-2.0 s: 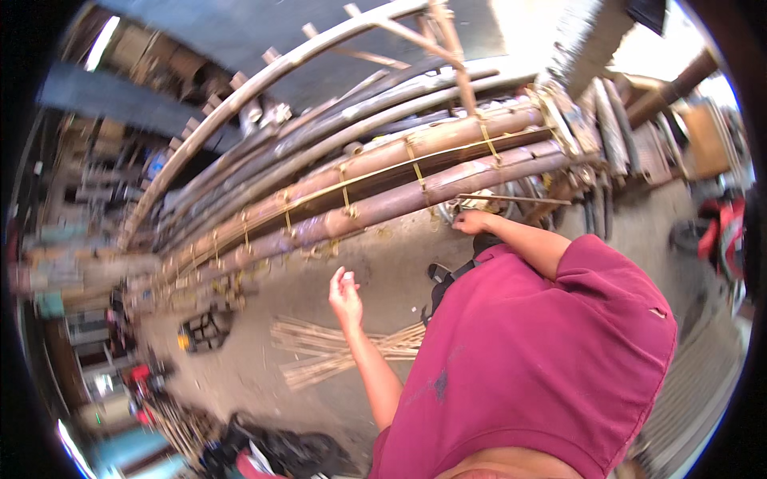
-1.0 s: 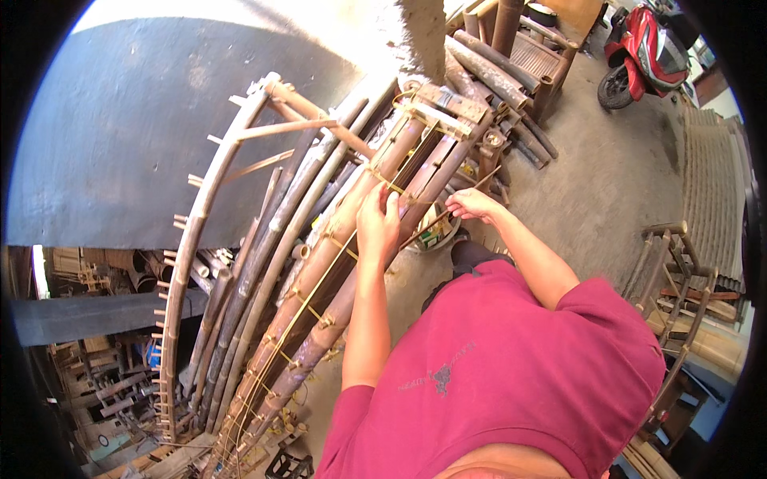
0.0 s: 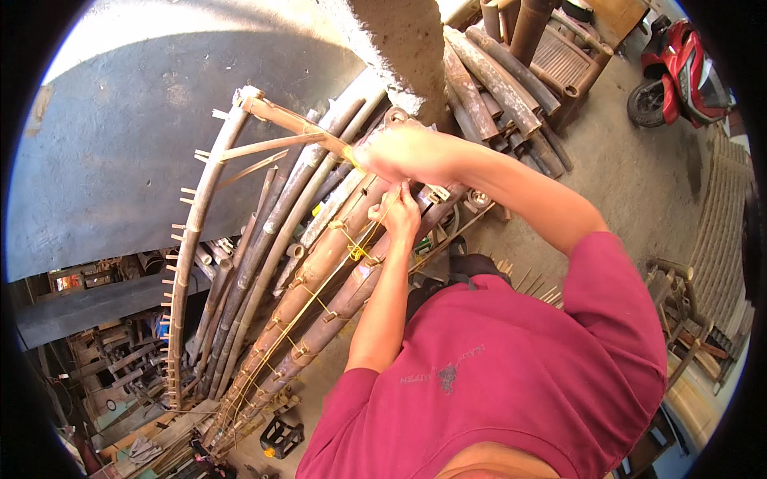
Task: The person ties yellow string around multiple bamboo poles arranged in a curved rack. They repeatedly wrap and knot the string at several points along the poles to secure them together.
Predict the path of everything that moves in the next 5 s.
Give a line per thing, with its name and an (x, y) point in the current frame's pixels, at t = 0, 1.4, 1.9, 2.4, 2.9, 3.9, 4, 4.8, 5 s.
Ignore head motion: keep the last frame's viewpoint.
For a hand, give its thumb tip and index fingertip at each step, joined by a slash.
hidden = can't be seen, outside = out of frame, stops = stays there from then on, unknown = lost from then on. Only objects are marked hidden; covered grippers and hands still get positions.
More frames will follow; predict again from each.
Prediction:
yellow string bundle: hidden (311, 188) (336, 174) hidden hidden hidden hidden hidden hidden
yellow string bundle: hidden hidden (531, 248) (487, 242) (487, 242) hidden hidden hidden hidden
yellow string bundle: hidden hidden hidden hidden (265, 294) (381, 300) stops
left hand: (404, 186)/(406, 184) (375, 165)/(383, 162) (365, 161)/(375, 158) (270, 279)/(272, 269) (320, 284)/(317, 275) (269, 264)/(270, 254) (259, 282)/(259, 273) (286, 320)/(287, 314) (262, 310)/(270, 307)
right hand: (371, 169)/(388, 176) (270, 152)/(269, 169) (471, 157)/(450, 168) (463, 265)/(439, 269) (272, 311)/(279, 307) (318, 365)/(329, 355) (317, 366)/(323, 366) (302, 381)/(316, 376) (307, 369)/(323, 369)

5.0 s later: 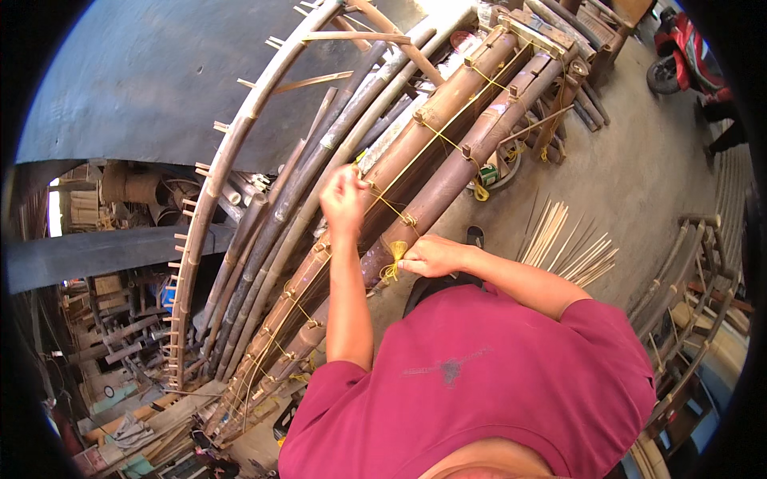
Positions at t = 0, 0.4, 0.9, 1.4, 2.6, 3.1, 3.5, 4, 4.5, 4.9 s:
yellow string bundle: (394, 259) (441, 259) (441, 259) hidden hidden hidden hidden hidden hidden hidden
yellow string bundle: hidden hidden hidden hidden (304, 328) (329, 356) hidden hidden hidden hidden
yellow string bundle: hidden hidden hidden hidden hidden hidden hidden (255, 385) (213, 336) hidden
left hand: (350, 170)/(359, 171) (327, 178)/(324, 174) (339, 246)/(336, 242) (316, 242)/(325, 239) (299, 294)/(302, 288) (281, 258)/(285, 254) (276, 330)/(277, 324) (275, 330)/(278, 321) (244, 297)/(250, 293) (241, 329)/(240, 320)
right hand: (405, 264)/(427, 264) (387, 313)/(379, 301) (291, 239)/(306, 227) (363, 313)/(377, 314) (271, 332)/(292, 332) (332, 354)/(332, 347) (315, 348)/(307, 349) (231, 341)/(243, 350) (311, 373)/(322, 371) (296, 395)/(297, 390)

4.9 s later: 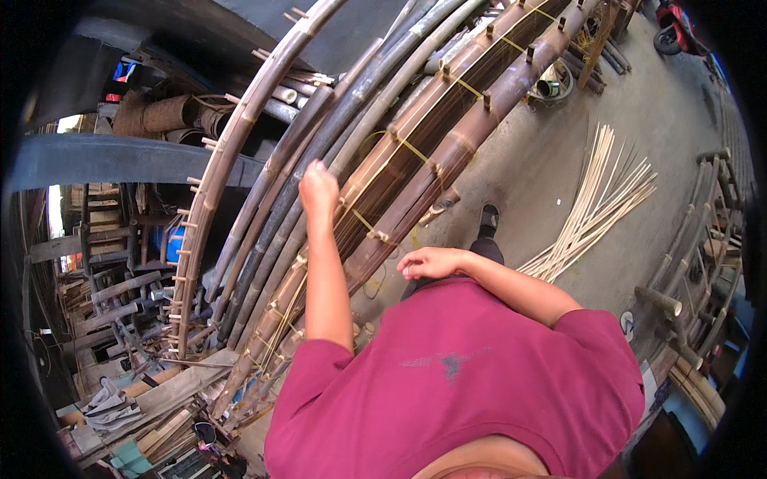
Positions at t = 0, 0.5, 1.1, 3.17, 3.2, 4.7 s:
yellow string bundle: hidden (256, 267) (291, 174) hidden hidden hidden
yellow string bundle: hidden hidden hidden (302, 201) (296, 231) hidden
left hand: (325, 162)/(319, 161) (352, 205)/(351, 202) (309, 171)/(318, 165) (287, 227)/(289, 225) (292, 230)/(292, 229) (267, 272)/(271, 270)
right hand: (406, 273)/(400, 272) (309, 196)/(334, 183) (385, 278)/(400, 276) (342, 328)/(350, 326) (339, 329)/(348, 327) (327, 363)/(333, 357)

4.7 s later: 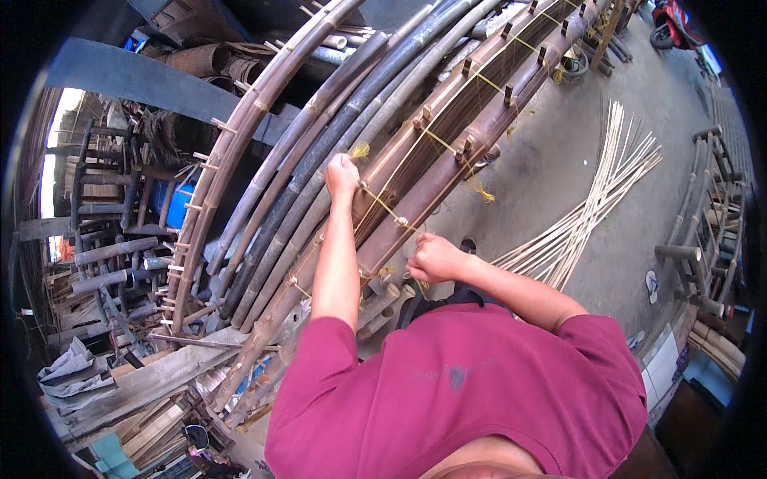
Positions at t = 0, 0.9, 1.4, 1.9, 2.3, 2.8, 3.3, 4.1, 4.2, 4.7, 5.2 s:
long thin bamboo slat: hidden hidden hidden hidden hidden hidden hidden (580, 231) (577, 236) (618, 215) (663, 65)
yellow string bundle: (358, 152) (342, 192) (342, 192) (342, 192) hidden hidden hidden hidden hidden hidden hidden
yellow string bundle: hidden (292, 264) (296, 187) (312, 233) hidden hidden hidden hidden hidden hidden hidden
yellow string bundle: hidden hidden hidden hidden (261, 303) (251, 259) hidden hidden hidden hidden hidden
left hand: (345, 156)/(347, 158) (343, 248)/(343, 243) (295, 201)/(302, 200) (305, 290)/(306, 287) (316, 289)/(319, 283) (274, 260)/(285, 262) (344, 186)/(341, 174) (544, 267)/(545, 252) (543, 266)/(547, 255) (537, 252)/(532, 250) (612, 112)/(607, 101)
right hand: (416, 273)/(422, 268) (297, 234)/(312, 238) (369, 302)/(383, 298) (347, 299)/(338, 307) (281, 270)/(297, 257) (335, 341)/(350, 340) (447, 290)/(453, 282) (563, 254)/(563, 256) (561, 264)/(561, 266) (602, 252)/(600, 260) (652, 89)/(642, 91)

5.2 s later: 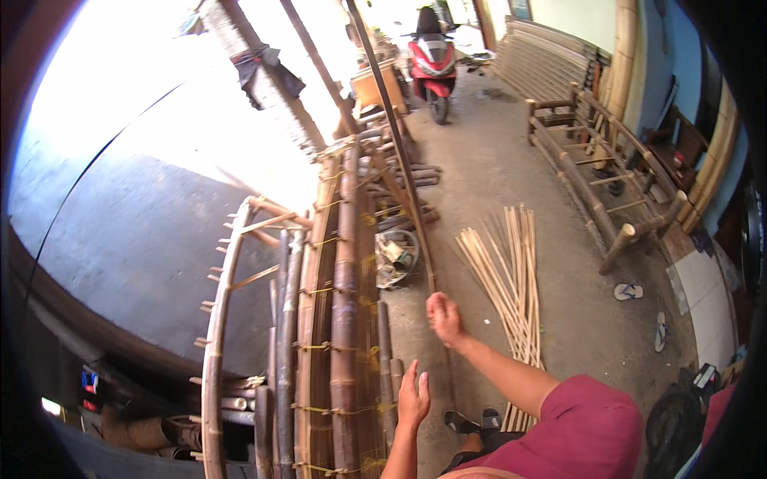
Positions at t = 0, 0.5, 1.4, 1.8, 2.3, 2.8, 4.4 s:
long thin bamboo slat: (424, 245) (344, 360) (317, 287) (325, 245) (333, 292) (334, 324) (324, 344)
left hand: (424, 376)/(415, 363) outside (330, 227)/(319, 227) (331, 207)/(327, 208) (336, 194)/(335, 196) (339, 197)/(335, 199) (348, 163)/(344, 167)
right hand: (436, 297)/(432, 313) (327, 465)/(330, 475) (423, 242)/(422, 251) (417, 214)/(417, 222) (375, 184)/(375, 191) (314, 179)/(319, 184) (303, 167)/(304, 173)

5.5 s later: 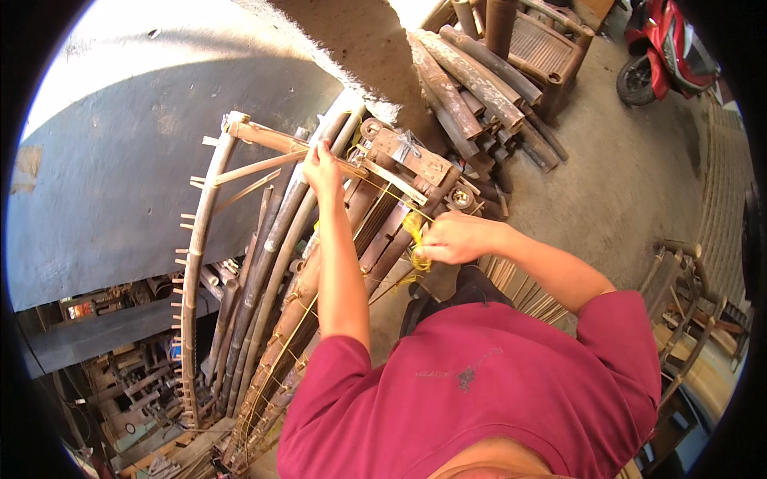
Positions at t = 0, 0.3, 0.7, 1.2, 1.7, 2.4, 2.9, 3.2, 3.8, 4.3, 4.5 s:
yellow string bundle: (417, 243) (458, 199) (451, 210) (443, 223) (434, 236) hidden hidden hidden hidden hidden hidden
yellow string bundle: hidden hidden (393, 297) (393, 297) (283, 264) hidden hidden hidden hidden hidden hidden
yellow string bundle: hidden hidden hidden (261, 332) (411, 304) (374, 320) (374, 320) (374, 320) hidden hidden hidden
yellow string bundle: hidden hidden hidden hidden hidden (247, 359) (229, 321) (219, 296) hidden hidden hidden
yellow string bundle: hidden hidden hidden hidden hidden hidden hidden hidden hidden (277, 411) (290, 400)
yellow string bundle: hidden hidden hidden hidden hidden hidden hidden hidden (250, 378) (245, 408) (246, 396)
left hand: (326, 150)/(334, 152) (322, 168)/(317, 166) (315, 307)/(310, 299) (310, 304)/(310, 296) (280, 260)/(283, 259) (296, 336)/(290, 329) (287, 337)/(290, 332) (255, 309)/(259, 305) (282, 360)/(277, 356) (272, 363)/(274, 358) (253, 358)/(259, 354)
right hand: (420, 253)/(439, 249) (449, 218)/(443, 226) (348, 316)/(341, 325) (282, 323)/(293, 319) (425, 292)/(414, 298) (274, 359)/(272, 360) (304, 393)/(317, 386) (320, 384)/(328, 382) (270, 387)/(272, 392) (284, 415)/(294, 410) (301, 407)/(312, 405)

